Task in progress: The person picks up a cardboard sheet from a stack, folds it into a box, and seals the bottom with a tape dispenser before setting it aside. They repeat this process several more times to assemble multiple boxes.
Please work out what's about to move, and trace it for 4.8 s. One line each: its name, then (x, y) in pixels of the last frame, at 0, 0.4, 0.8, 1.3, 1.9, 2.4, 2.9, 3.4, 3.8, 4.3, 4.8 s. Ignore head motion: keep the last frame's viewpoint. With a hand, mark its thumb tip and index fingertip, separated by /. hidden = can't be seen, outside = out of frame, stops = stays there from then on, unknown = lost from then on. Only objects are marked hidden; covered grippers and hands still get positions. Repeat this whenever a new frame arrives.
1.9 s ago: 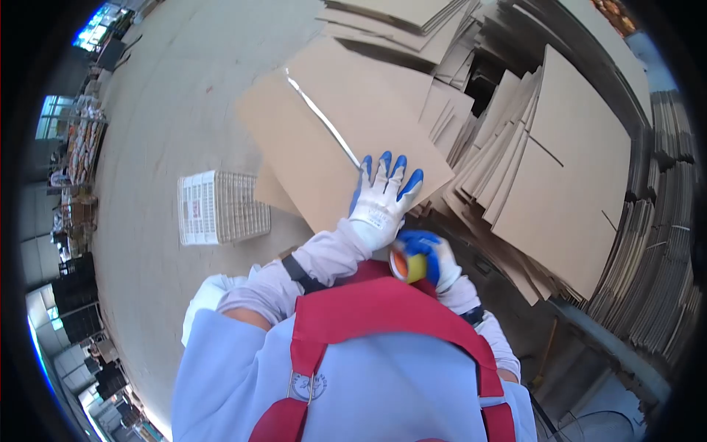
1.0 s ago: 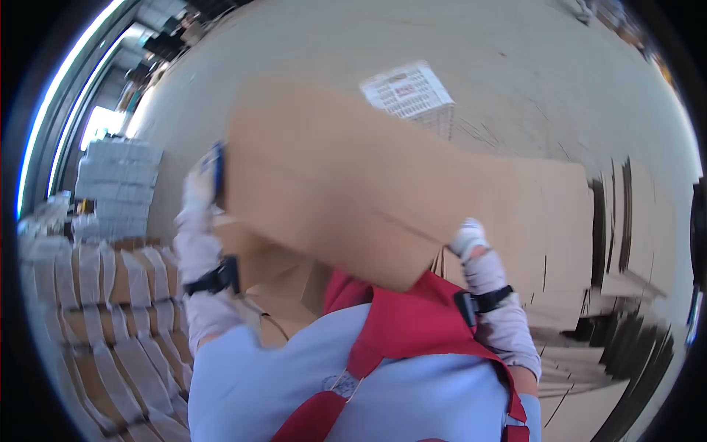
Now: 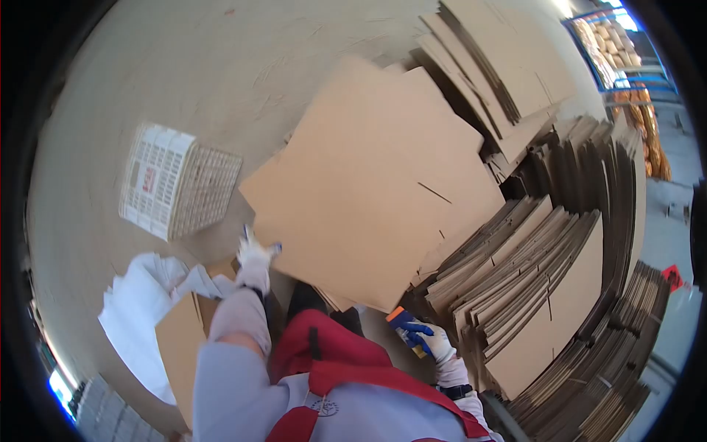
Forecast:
blue and orange tape dispenser: (409, 330) (441, 284) (534, 340) (536, 322) (589, 263) (584, 264) (581, 263) (504, 227) (555, 283) (450, 258) (444, 235)
brown cardboard box: (359, 193) (361, 246) (464, 253) (464, 263) (459, 287) (449, 272) (446, 287) (440, 302) (413, 279) (413, 271) (413, 256)
left hand: (278, 249)/(245, 226) (276, 352)/(269, 327) (441, 386)/(473, 362) (514, 286)/(548, 274) (445, 432)/(430, 414) (440, 342)/(443, 308) (427, 166)/(414, 125) (367, 100)/(361, 17) (449, 123)/(432, 84) (440, 111)/(413, 116) (402, 144)/(394, 140)
right hand: (415, 333)/(410, 325) (443, 304)/(439, 289) (501, 364)/(505, 334) (520, 345)/(520, 326) (566, 284)/(564, 265) (557, 289)/(558, 270) (552, 293)/(556, 269) (457, 274)/(460, 252) (525, 338)/(539, 321) (447, 329)/(439, 299) (453, 309)/(446, 282)

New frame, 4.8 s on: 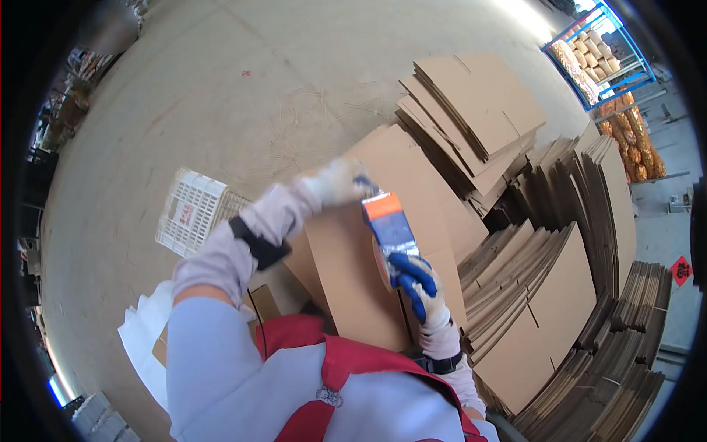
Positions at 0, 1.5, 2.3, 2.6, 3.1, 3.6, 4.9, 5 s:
blue and orange tape dispenser: (391, 232) (419, 374) (452, 333) (401, 363) (279, 410) (402, 325) (493, 315) (494, 313)
brown cardboard box: (376, 249) (408, 298) (345, 285) (209, 427) outside hidden hidden hidden
brown cardboard box: (422, 406) (422, 406) (422, 406) (422, 406) (422, 406) (356, 234) (451, 313) (468, 292)
left hand: (367, 184)/(364, 183) (422, 348)/(451, 328) (260, 264)/(239, 250) outside outside (297, 248)/(281, 223) (467, 280)/(507, 264) (476, 267)/(517, 267)
right hand: (403, 280)/(397, 262) (427, 371)/(422, 363) (450, 315)/(447, 311) (353, 284)/(342, 274) (289, 407)/(277, 408) (407, 328)/(403, 323) (466, 328)/(476, 315) (473, 325)/(479, 316)

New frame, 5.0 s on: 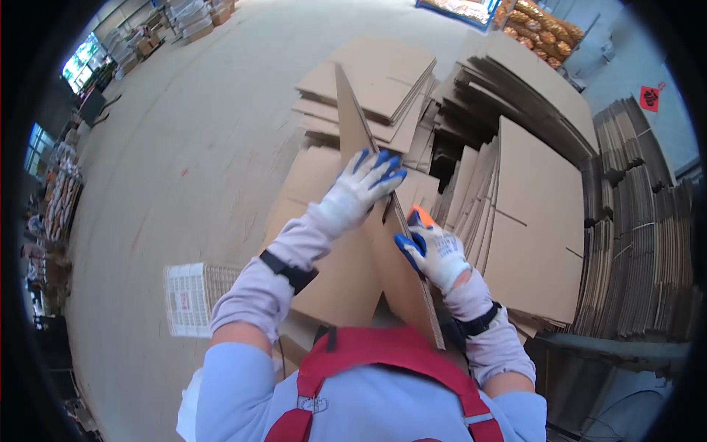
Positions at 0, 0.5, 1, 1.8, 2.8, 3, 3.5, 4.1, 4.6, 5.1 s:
blue and orange tape dispenser: (420, 222) (475, 182) (437, 180) (395, 177) (329, 229) (331, 230) (323, 210) (331, 221) (410, 343) (387, 344)
brown cardboard box: (389, 221) (402, 206) (366, 249) (331, 236) (324, 231) (321, 230) (318, 223) (342, 241) (363, 265) (360, 248)
left hand: (373, 194)/(399, 168) (351, 278)/(346, 260) (388, 313)/(378, 310) (305, 229)/(302, 212) (301, 150)/(302, 148) (318, 214)/(307, 222) (298, 155)/(293, 153) (336, 164)/(322, 160) (371, 223)/(364, 190) (388, 311)/(410, 279)
right hand: (402, 242)/(412, 235) (465, 203)/(467, 195) (419, 201)/(422, 197) (360, 209)/(374, 203) (345, 266)/(335, 252) (348, 269)/(337, 257) (337, 239)/(333, 229) (349, 248)/(342, 238) (418, 360)/(413, 351) (391, 341)/(385, 336)

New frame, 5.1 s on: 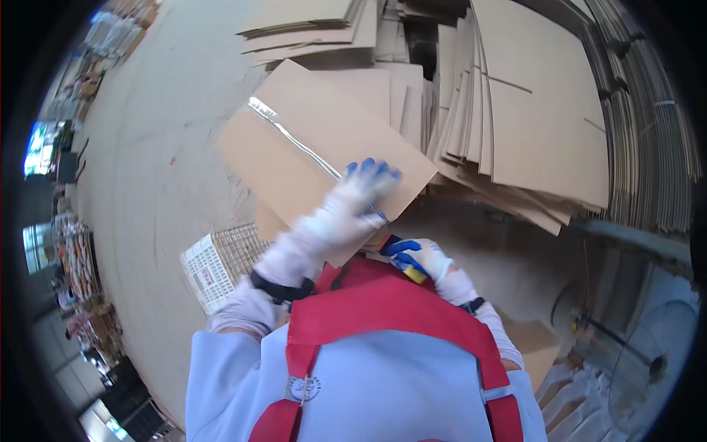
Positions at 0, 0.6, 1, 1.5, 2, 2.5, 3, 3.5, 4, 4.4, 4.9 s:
blue and orange tape dispenser: (400, 256) (435, 274) (457, 286) (481, 397) (502, 357) (430, 263) (424, 241) (356, 156) (371, 135) (418, 102) (412, 60)
brown cardboard box: (323, 155) (336, 161) (359, 210) (479, 320) (445, 247) stops
brown cardboard box: (359, 94) (359, 94) (359, 94) (359, 94) (359, 94) (306, 137) (311, 158) (249, 191) (299, 136) (340, 117) (327, 147)
left hand: (380, 219)/(394, 173) (247, 125)/(254, 123) (215, 200)/(216, 179) (465, 333)/(469, 289) (400, 265)/(402, 240) (283, 200)/(256, 191) (294, 247)/(281, 248) (321, 281)/(317, 244) (313, 125)/(332, 91) (277, 171)/(284, 150) (368, 242)/(363, 230)
right hand: (402, 252)/(396, 247) (412, 208)/(412, 209) (454, 295)/(452, 288) (483, 393)/(489, 382) (501, 362)/(504, 354) (433, 274)/(429, 265) (431, 253)/(424, 242) (363, 174)/(357, 160) (345, 167)/(365, 150) (398, 121)/(413, 118) (385, 85)/(397, 83)

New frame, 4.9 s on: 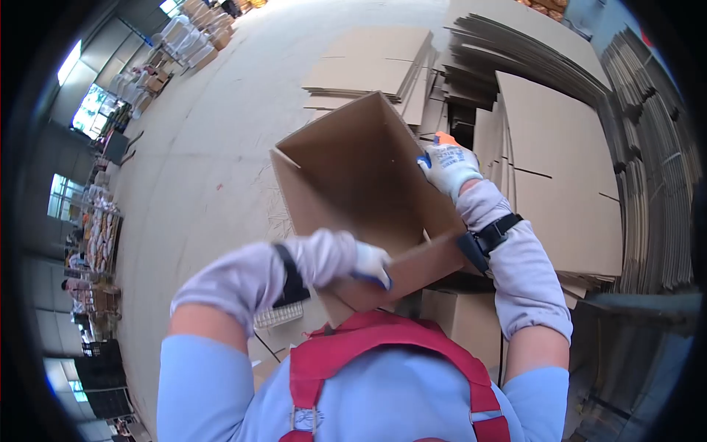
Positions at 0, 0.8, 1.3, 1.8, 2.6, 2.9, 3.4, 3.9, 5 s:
blue and orange tape dispenser: (444, 144) (399, 148) (392, 158) (350, 182) (344, 166) (342, 167) (435, 324) (428, 308) hidden
brown cardboard box: (370, 204) (343, 203) (362, 199) (338, 181) (340, 181) (352, 186) (379, 211) (380, 220) (398, 258)
left hand: (388, 290)/(385, 281) (329, 205)/(339, 190) (366, 130)/(355, 111) (335, 119)/(334, 117) (328, 124)/(324, 127) (321, 153)/(317, 150) (363, 135)/(348, 132) (421, 278)/(439, 254) (295, 233)/(306, 219)
right hand: (421, 163)/(431, 163) (376, 177)/(386, 165) (382, 189)/(377, 186) (361, 215)/(353, 202) (355, 185)/(352, 179) (352, 183)/(348, 180) (442, 355)/(435, 344) (431, 308)/(423, 300) (446, 316)/(448, 313)

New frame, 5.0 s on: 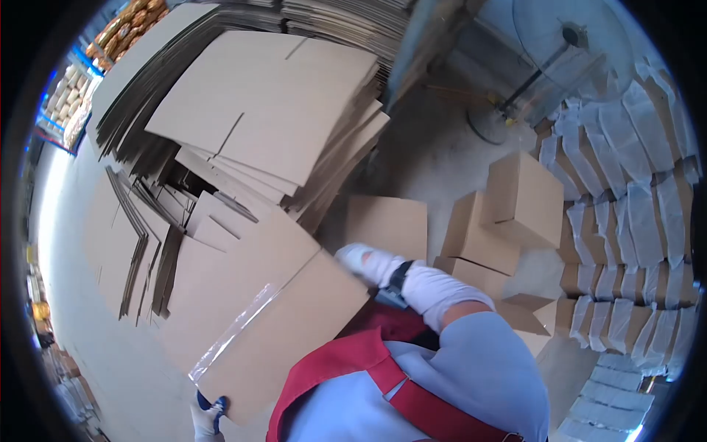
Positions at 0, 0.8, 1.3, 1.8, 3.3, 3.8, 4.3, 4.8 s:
blue and orange tape dispenser: hidden (580, 231) (329, 298) (269, 314) (162, 266) (161, 276) (161, 283) (185, 313)
brown cardboard box: (260, 309) (503, 264) hidden hidden hidden hidden hidden hidden
brown cardboard box: (191, 267) (191, 267) (215, 336) (218, 374) (205, 362) (199, 365) (199, 362) (196, 369)
left hand: (219, 397)/(211, 382) (363, 279)/(348, 264) (272, 371)/(264, 393) (319, 383)/(319, 382) (324, 354)/(301, 336) (266, 349)/(250, 344) (162, 368)/(153, 366) (164, 392)/(147, 388)
right hand: (338, 270)/(338, 265) (590, 250)/(586, 234) (338, 295)/(333, 295) (279, 311)/(271, 311) (170, 292)/(173, 279) (174, 304)/(175, 291) (177, 315)/(177, 302) (215, 338)/(205, 334)

